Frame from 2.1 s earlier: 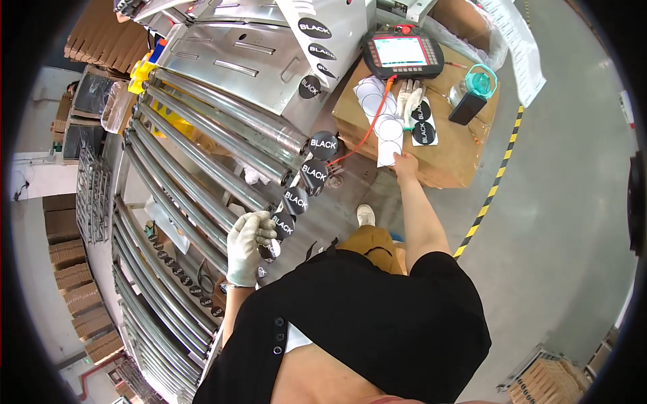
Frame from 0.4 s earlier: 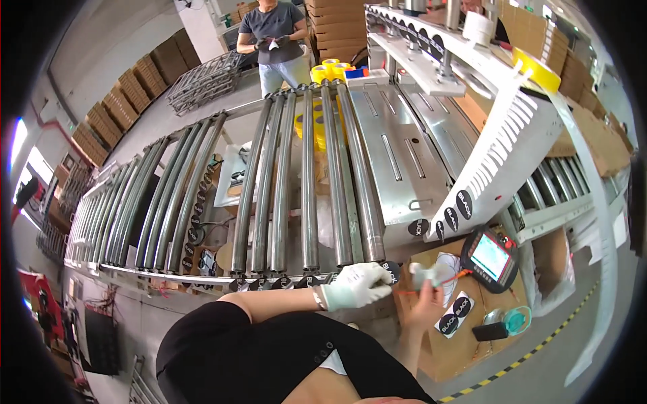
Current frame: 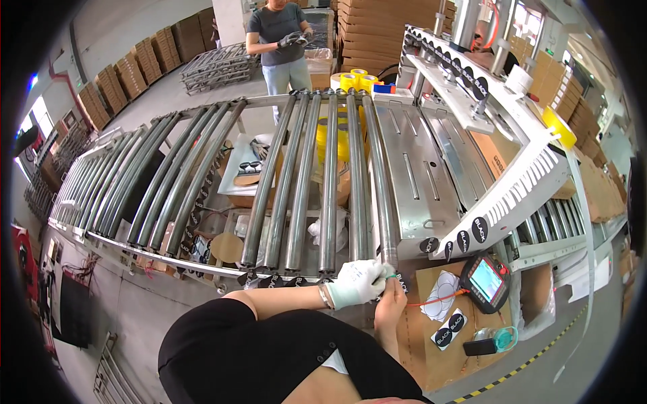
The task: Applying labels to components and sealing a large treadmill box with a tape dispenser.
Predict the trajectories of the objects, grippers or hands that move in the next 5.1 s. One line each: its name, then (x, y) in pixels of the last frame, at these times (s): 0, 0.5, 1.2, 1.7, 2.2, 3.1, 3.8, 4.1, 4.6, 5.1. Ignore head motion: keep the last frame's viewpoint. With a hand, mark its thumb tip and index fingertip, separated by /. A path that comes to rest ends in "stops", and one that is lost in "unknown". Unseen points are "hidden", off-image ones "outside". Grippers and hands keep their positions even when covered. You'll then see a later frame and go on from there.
bunch of white label backing sheets: (441, 296) (441, 296) (441, 296) (441, 296) (439, 291) (424, 310) (518, 287) (525, 293) hidden hidden
left hand: (382, 280)/(378, 277) (344, 293)/(341, 291) (298, 310)/(300, 309) (334, 328)/(334, 328) (368, 329)/(365, 330) (366, 323)/(364, 325) (411, 307)/(408, 307) (408, 306)/(403, 306) (421, 313)/(414, 318) (320, 319)/(320, 320)
right hand: (389, 279)/(381, 278) (363, 260)/(367, 249) (327, 242)/(318, 225) (406, 305)/(413, 305) (432, 303)/(445, 308) (427, 331)/(428, 327) (517, 283)/(514, 282) (527, 288)/(524, 287) (517, 286)/(516, 284) (450, 306)/(450, 303)

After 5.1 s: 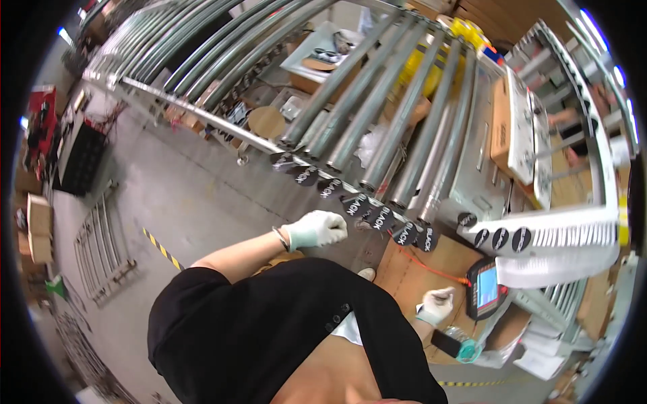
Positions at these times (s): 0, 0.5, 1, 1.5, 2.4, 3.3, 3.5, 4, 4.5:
two-sticker label sheet: (434, 309) (434, 309) (434, 309) (434, 309) (434, 309) (445, 309) (454, 295) (441, 250) (251, 146)
round BLACK sticker: hidden hidden hidden hidden hidden hidden hidden (433, 224) (283, 131)
round BLACK sticker: hidden hidden hidden hidden hidden hidden hidden (432, 265) (246, 170)
left hand: (342, 234)/(341, 234) (323, 201)/(317, 198) (396, 268)/(389, 268) (383, 240)/(375, 242) (388, 249)/(381, 252) (417, 268)/(404, 273) (447, 273)/(436, 280) (433, 199)/(429, 205) (268, 104)/(269, 113)
right hand: (449, 290)/(451, 288) (317, 178)/(325, 178) (410, 292)/(409, 295) (409, 315)/(426, 306) (394, 313)/(425, 306) (432, 315)/(435, 312) (437, 310)/(448, 303) (419, 284)/(427, 272) (273, 170)/(274, 143)

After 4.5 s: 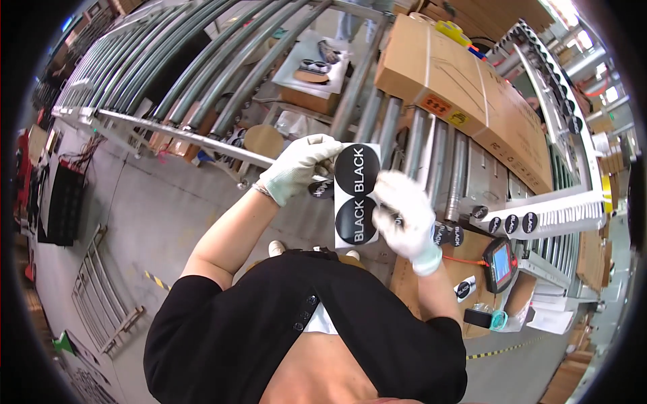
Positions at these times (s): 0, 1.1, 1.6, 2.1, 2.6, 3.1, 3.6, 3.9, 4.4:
two-sticker label sheet: (356, 195) (214, 125) (205, 106) (227, 103) (242, 97) (239, 114) (210, 127) (220, 122) (355, 128)
round BLACK sticker: (357, 170) (277, 110) (246, 164) hidden hidden hidden (238, 144) (238, 144) hidden
round BLACK sticker: (356, 220) (222, 130) (209, 113) (228, 107) (235, 106) (242, 116) (268, 160) (264, 167) hidden
left hand: (340, 143)/(339, 151) (193, 110)/(202, 107) (192, 102)/(202, 100) (215, 91)/(225, 90) (234, 105)/(239, 111) (227, 117)/(230, 124) (197, 127)/(201, 131) (212, 119)/(215, 129) (291, 102)/(295, 114)
right hand: (371, 213)/(374, 189) (277, 105)/(284, 93) (239, 152)/(247, 151) (236, 108)/(234, 108) (241, 114)/(236, 100) (249, 112)/(250, 107) (264, 163)/(270, 163) (262, 158)/(272, 149) (350, 156)/(349, 156)

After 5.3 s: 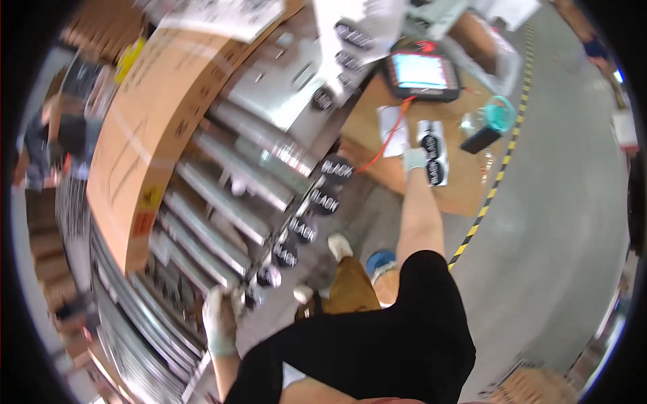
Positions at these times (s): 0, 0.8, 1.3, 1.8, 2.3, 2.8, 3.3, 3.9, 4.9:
large cardboard treadmill box: (162, 116) (162, 116) (162, 116) (162, 116) (162, 116) (162, 116) (162, 116) (141, 162) (118, 202)
orange and blue tape dispenser: hidden (69, 215) (69, 215) (69, 215) (69, 215) (69, 215) (69, 215) hidden (124, 274)
left hand: (217, 289)/(230, 288) (196, 349)/(205, 346) (194, 374)/(198, 369) (169, 357)/(173, 357) (157, 346)/(161, 343) (141, 311)/(137, 304) (136, 254)/(137, 245) (138, 255)/(132, 247) (139, 257)/(138, 248)
right hand: (405, 150)/(411, 152) (338, 224)/(342, 219) (218, 293)/(217, 286) (178, 277)/(178, 274) (170, 285)/(170, 282) (176, 278)/(176, 275) (177, 258)/(177, 257) (155, 233)/(158, 231) (198, 248)/(194, 248)

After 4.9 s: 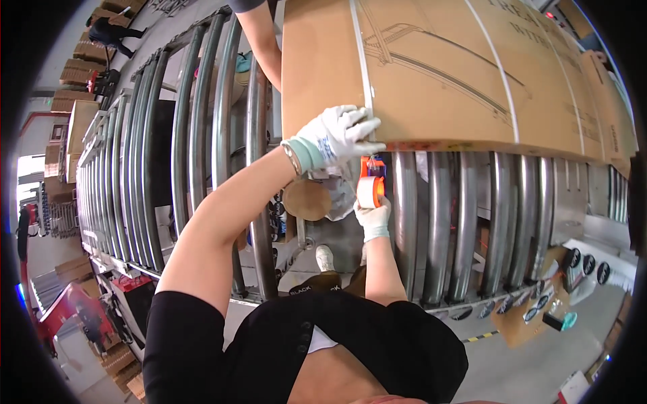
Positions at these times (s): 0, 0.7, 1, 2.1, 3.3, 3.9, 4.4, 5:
large cardboard treadmill box: (445, 81) (329, 119) stops
orange and blue tape dispenser: (372, 182) (348, 138) (290, 234) outside (332, 277) (286, 315) (376, 255) (243, 241)
nearly empty tape roll: (369, 192) (373, 130) (345, 190) hidden (359, 270) (293, 369) (295, 402) (229, 351)
left hand: (357, 149)/(381, 145) (287, 223)/(289, 206) (251, 198)/(268, 194) (216, 192)/(220, 182) (167, 195)/(189, 207) (75, 289)/(92, 297) (176, 275)/(190, 286) (264, 264)/(282, 288)
right hand: (378, 190)/(371, 183) (390, 131)/(378, 121) (363, 174)/(359, 148) (296, 310)/(284, 281) (426, 248)/(412, 195) (397, 330)/(368, 324) (423, 360)/(394, 317) (281, 297)/(288, 207)

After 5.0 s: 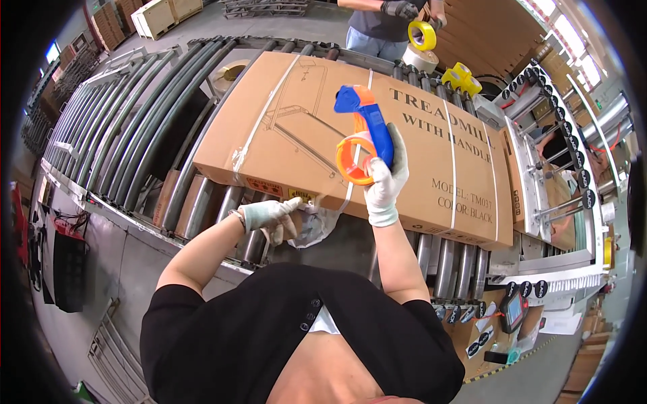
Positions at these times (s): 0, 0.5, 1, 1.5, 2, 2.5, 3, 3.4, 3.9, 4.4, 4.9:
orange and blue tape dispenser: (364, 133) (346, 149) (349, 165) (346, 160) (362, 161) (407, 107) (401, 75) (411, 66) (419, 93) (420, 113) (406, 145)
nearly empty tape roll: (358, 159) (337, 172) (329, 173) (328, 167) (328, 181) (331, 148) stops
full yellow tape roll: (422, 35) (422, 35) (422, 35) (422, 35) (422, 35) (422, 35) (384, 28) (386, 21) (352, 39) (375, 84) (405, 115)
left hand: (300, 199)/(292, 234) (332, 169)/(337, 156) (320, 167)/(327, 145) (322, 163)/(329, 146) (325, 166)/(337, 153) (325, 138)/(327, 122) (359, 58)/(372, 67) (363, 55)/(374, 56) (334, 53)/(342, 40) (321, 59)/(328, 42) (372, 106)/(382, 82)
right hand: (378, 158)/(393, 127) (356, 176)/(369, 148) (337, 192)/(349, 164) (333, 194)/(349, 164) (357, 190)/(364, 163) (396, 119)/(403, 118) (391, 90)/(402, 89) (396, 86)/(408, 79) (395, 132)/(403, 104) (382, 149)/(407, 94) (374, 155)/(424, 124)

